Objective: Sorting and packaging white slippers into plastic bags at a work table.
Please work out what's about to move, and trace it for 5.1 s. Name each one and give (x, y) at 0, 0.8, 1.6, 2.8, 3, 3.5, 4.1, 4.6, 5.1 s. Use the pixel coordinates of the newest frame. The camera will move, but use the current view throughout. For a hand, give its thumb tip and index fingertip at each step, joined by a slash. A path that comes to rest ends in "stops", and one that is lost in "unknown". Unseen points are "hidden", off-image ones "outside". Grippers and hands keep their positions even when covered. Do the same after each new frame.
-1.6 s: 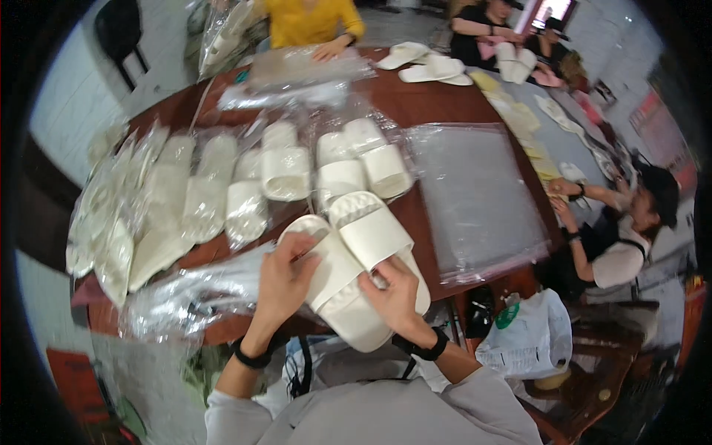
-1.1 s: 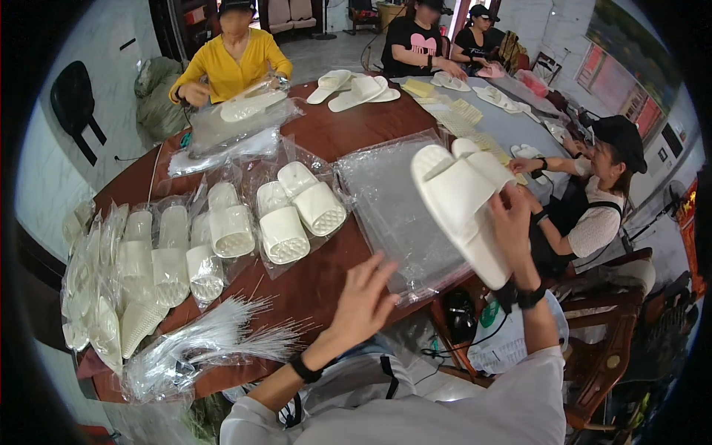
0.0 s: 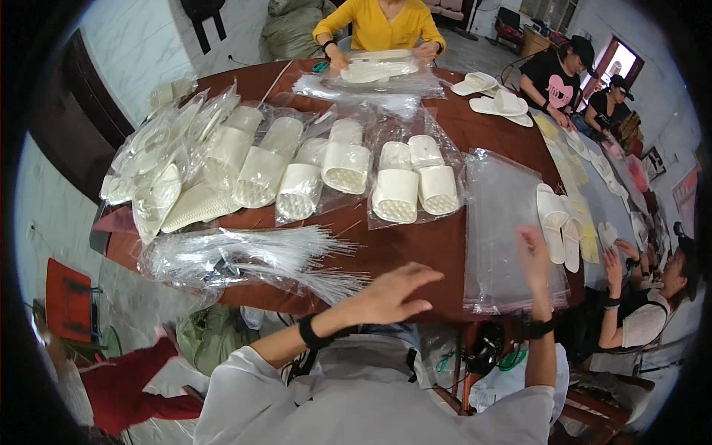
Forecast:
pair of white slippers: (415, 181) (420, 197) (432, 163) (379, 196) stops
clear plastic bag: (415, 169) (421, 176) (426, 153) (346, 236) (363, 276) (383, 285) (400, 275) (405, 274) (433, 259)
left hand: (427, 305)/(440, 273) (386, 215)/(396, 222) (401, 108)/(410, 116) (313, 108)/(341, 124) (344, 160)/(350, 171) (373, 206)/(374, 205) (358, 238)/(360, 224) (335, 229)/(336, 229) (371, 187)/(375, 189)
right hand: (519, 237)/(519, 227) (405, 233)/(405, 219) (459, 185)/(467, 184) (424, 276)/(424, 263) (441, 279)/(440, 284) (452, 303)/(457, 291) (456, 226)/(456, 234) (470, 229)/(467, 235) (492, 267)/(487, 269)

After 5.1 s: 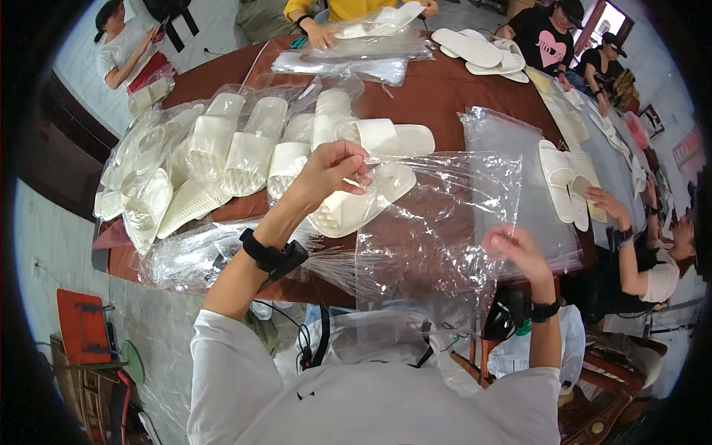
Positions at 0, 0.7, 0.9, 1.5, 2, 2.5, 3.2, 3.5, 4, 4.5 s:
pair of white slippers: (370, 169) (370, 169) (370, 169) (370, 169) (372, 167) (385, 187) (392, 221) stops
clear plastic bag: (436, 228) (526, 201) (525, 194) stops
left hand: (360, 159)/(365, 160) (476, 147)/(470, 150) (485, 151)/(480, 152) (481, 182)/(469, 168) (343, 196)/(335, 168) (368, 209)/(364, 181) (400, 222)/(410, 211) (409, 226)/(414, 218) stops
right hand: (499, 230)/(494, 232) (568, 200)/(565, 209) (569, 188)/(568, 191) (522, 231)/(533, 213) (427, 169)/(427, 159) (401, 167)/(402, 171) (420, 231)/(420, 224) (423, 231)/(422, 222) stops

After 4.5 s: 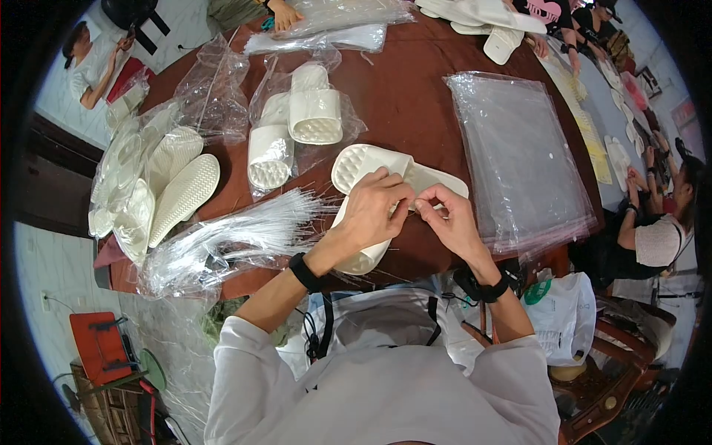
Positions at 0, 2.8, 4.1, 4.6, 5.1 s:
pair of white slippers: (384, 198) (365, 211) (474, 239) (585, 143) (563, 152)
left hand: (401, 205)/(407, 200) (345, 216)/(347, 201) (383, 248)/(385, 221) (393, 269)/(406, 251) (293, 211)/(282, 187)
right hand: (419, 203)/(420, 201) (419, 191)/(425, 182) (396, 194)/(408, 193) (584, 118)/(585, 127) (549, 135)/(550, 129)

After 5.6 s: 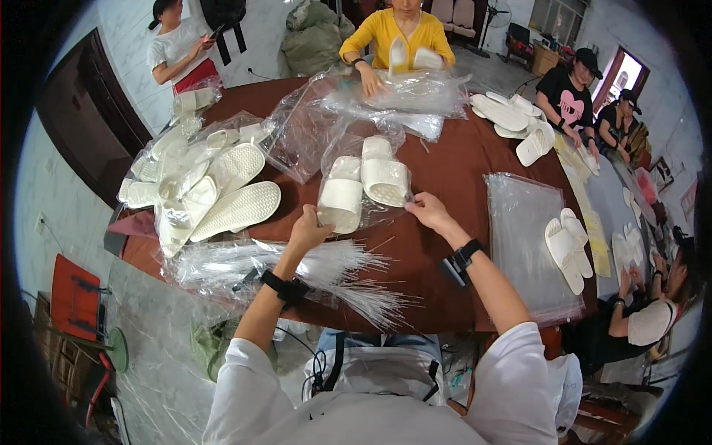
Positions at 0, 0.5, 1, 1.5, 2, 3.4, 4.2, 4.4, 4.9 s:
pair of white slippers: (363, 186) (388, 183) (448, 215) (384, 275) (368, 274) (387, 271) stops
clear plastic bag: (363, 176) (380, 168) (454, 187) (354, 271) (316, 287) (480, 249) (537, 254) stops
left hand: (330, 224)/(311, 210) (369, 204)/(360, 196) (350, 116)/(366, 105) (241, 223)/(271, 200) (246, 266)/(229, 230) (439, 184)/(416, 160) (500, 211)/(495, 203) (502, 209)/(497, 199) (496, 211)/(490, 196)
right hand: (409, 202)/(414, 200) (442, 189)/(440, 191) (554, 167)/(549, 163) (353, 356)/(362, 338) (424, 277)/(425, 261) (547, 260)/(544, 263) (546, 303)/(550, 298) (534, 299)/(538, 298) (571, 246)/(576, 229)

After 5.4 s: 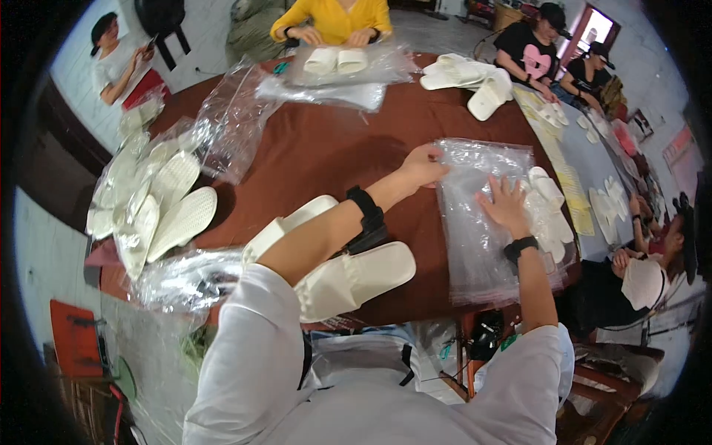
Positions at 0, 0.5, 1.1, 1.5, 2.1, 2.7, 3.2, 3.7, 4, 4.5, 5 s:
pair of white slippers: (328, 261) (328, 261) (320, 260) (317, 260) (317, 265) (313, 266) stops
clear plastic bag: (489, 217) (449, 242) stops
left hand: (446, 171)/(437, 159) (315, 262)/(326, 239) (342, 246)/(340, 244) (345, 246)/(343, 244) (346, 253)/(348, 251) (346, 253)/(347, 252) (358, 258)/(356, 249) (357, 260)/(357, 259) (353, 257)/(355, 257) (358, 260)/(360, 258) (358, 264)/(359, 263)
right hand: (473, 197)/(488, 175) (505, 207)/(502, 198) (362, 253)/(361, 248) (365, 250)/(367, 248) (366, 256)/(368, 251) (374, 262)/(372, 253) (374, 263)/(376, 257) stops

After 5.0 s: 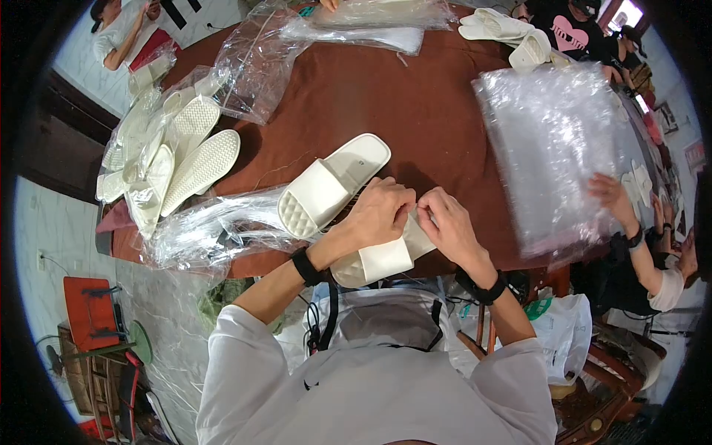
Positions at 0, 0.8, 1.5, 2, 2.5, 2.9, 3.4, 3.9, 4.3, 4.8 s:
pair of white slippers: (358, 211) (347, 211) (567, 162) stops
stack of bagged white slippers: (176, 167) (176, 167) (176, 167) (176, 167) (174, 170) (193, 158) (367, 113) (392, 111) stops
bagged pair of white slippers: hidden hidden hidden hidden hidden (167, 153) (167, 153) (167, 153) (213, 151) (271, 143)
bagged pair of white slippers: hidden hidden (144, 133) (144, 133) (144, 133) (144, 133) (144, 133) (144, 133) (163, 132) (245, 75)
left hand: (402, 209)/(404, 208) (290, 212)/(293, 202) (289, 220)/(290, 197) (131, 201)/(117, 205) (125, 196)/(130, 202) (162, 174)/(165, 152) (327, 108)/(324, 110) (149, 154)/(147, 152) (169, 161)/(157, 159) (223, 101)/(220, 94)
right hand: (423, 212)/(427, 205) (371, 209)/(354, 185) (567, 165)/(571, 169) (480, 136)/(477, 121) (242, 149)/(265, 129) (256, 144)/(254, 128) (446, 119)/(439, 100) (404, 183)/(402, 151) (366, 213)/(364, 183) (358, 219)/(358, 190)

